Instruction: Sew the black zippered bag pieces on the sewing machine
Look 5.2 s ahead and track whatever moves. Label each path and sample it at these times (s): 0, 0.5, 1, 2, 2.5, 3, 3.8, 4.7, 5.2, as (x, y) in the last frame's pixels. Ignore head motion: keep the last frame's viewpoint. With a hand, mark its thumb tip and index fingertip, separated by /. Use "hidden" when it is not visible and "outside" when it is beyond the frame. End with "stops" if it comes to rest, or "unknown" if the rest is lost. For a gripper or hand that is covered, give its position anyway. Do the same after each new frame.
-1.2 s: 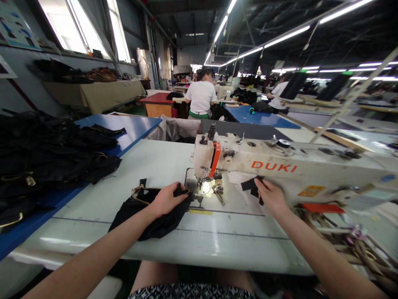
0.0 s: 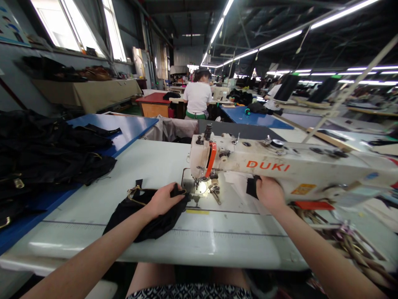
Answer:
black zippered bag piece: (146, 214) (148, 214) (147, 214) (148, 214) (150, 214) (155, 212) (159, 211) (157, 210) (158, 214)
small black fabric strip: (252, 188) (243, 176) (250, 185) stops
white fabric label: hidden hidden (238, 192) (238, 197) (209, 204) hidden hidden hidden hidden
left hand: (182, 195)/(181, 192) (182, 195)/(181, 192) (182, 196)/(181, 192) (182, 196)/(181, 192) (181, 193)/(180, 190) (185, 192)/(183, 190) (187, 193)/(188, 190) (189, 195)/(190, 193) (188, 193)/(188, 190)
right hand: (258, 181)/(256, 177) (244, 177)/(242, 170) (242, 200)/(240, 196) (249, 206)/(242, 202) (212, 211)/(204, 206) (203, 208)/(194, 205) (199, 212)/(194, 209) (199, 204)/(194, 204) (198, 205)/(194, 204)

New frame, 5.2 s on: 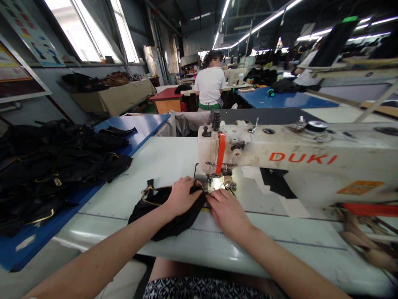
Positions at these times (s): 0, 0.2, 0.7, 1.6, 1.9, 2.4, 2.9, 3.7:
black zippered bag piece: (169, 212) (168, 212) (170, 214) (179, 199) (179, 197) (178, 196) (180, 195) (162, 203)
left hand: (200, 191)/(200, 186) (200, 192)/(192, 187) (200, 192)/(196, 190) (205, 183)/(203, 177) (205, 181)/(205, 174) (206, 181)/(205, 175) (205, 177)/(206, 172) (198, 186)/(196, 186)
right hand: (210, 204)/(207, 202) (211, 205)/(207, 201) (211, 204)/(207, 202) (215, 194)/(212, 193) (215, 193)/(212, 192) (215, 194)/(212, 193) (216, 193)/(214, 192) (217, 196)/(214, 197)

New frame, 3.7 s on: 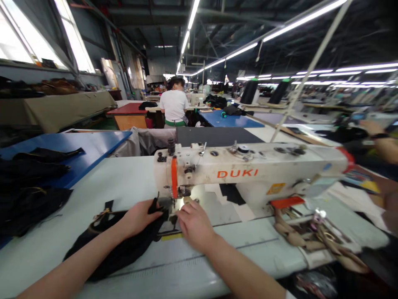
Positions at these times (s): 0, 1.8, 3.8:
black zippered bag piece: (118, 241) outside outside
right hand: (183, 217)/(181, 218) (170, 276)/(170, 255) unknown

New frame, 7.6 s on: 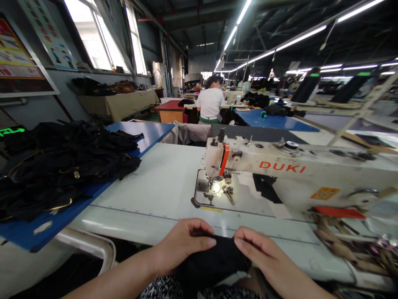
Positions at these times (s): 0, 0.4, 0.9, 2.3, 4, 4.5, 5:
black zippered bag piece: (213, 262) (215, 265) (207, 272) (170, 200) (183, 186) stops
white fabric label: (233, 279) (234, 282) hidden (188, 208) (194, 191) (195, 193) (196, 195)
left hand: (216, 244)/(213, 238) (203, 238)/(209, 236) (194, 245)/(199, 246) (204, 193)/(203, 191) (209, 178)/(213, 172) (209, 180)/(213, 174) (205, 179)/(205, 174)
right hand: (234, 239)/(242, 255) (235, 247)/(233, 253) unknown

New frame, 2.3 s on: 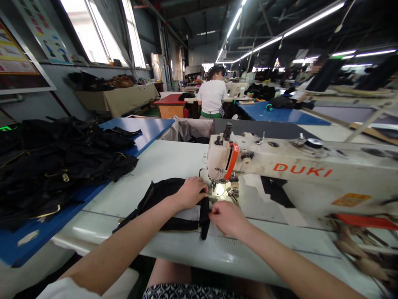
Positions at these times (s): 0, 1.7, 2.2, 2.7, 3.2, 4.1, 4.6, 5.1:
black zippered bag piece: (169, 205) (183, 189) stops
white fabric label: (188, 213) (196, 195) (196, 196) (198, 199) (198, 198) (199, 197) (221, 201) (220, 196)
left hand: (207, 196)/(205, 194) (212, 179)/(216, 172) (212, 181)/(216, 174) (207, 181)/(208, 174) (210, 209)/(215, 198) (193, 201)/(190, 201) (211, 201)/(218, 200) (217, 199)/(217, 201)
right hand: (210, 217)/(213, 220) (220, 203)/(213, 201) (220, 205)/(213, 202) (222, 206)/(214, 205) (221, 210)/(215, 209) (222, 210)/(215, 208) (222, 211)/(211, 203) (224, 212)/(216, 209)

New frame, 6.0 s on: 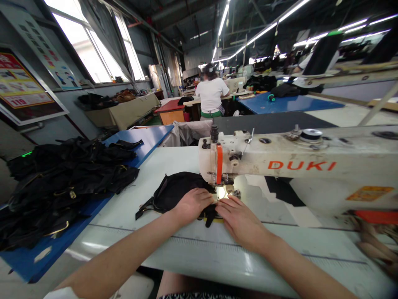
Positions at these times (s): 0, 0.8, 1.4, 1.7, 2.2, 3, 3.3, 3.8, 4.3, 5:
left hand: (211, 205)/(216, 203) (211, 206)/(218, 201) (208, 206)/(217, 201) (208, 206)/(217, 200) (208, 207)/(217, 201) (207, 207)/(218, 201) (207, 206)/(217, 201) (206, 205)/(215, 200) (205, 205)/(216, 199) (204, 194)/(213, 194)
right hand: (224, 218)/(214, 215) (222, 217)/(213, 213) (222, 213)/(215, 210) (223, 214)/(216, 211) (226, 216)/(218, 211) (227, 215)/(217, 211) (227, 206)/(217, 204) (222, 204)/(216, 202) stops

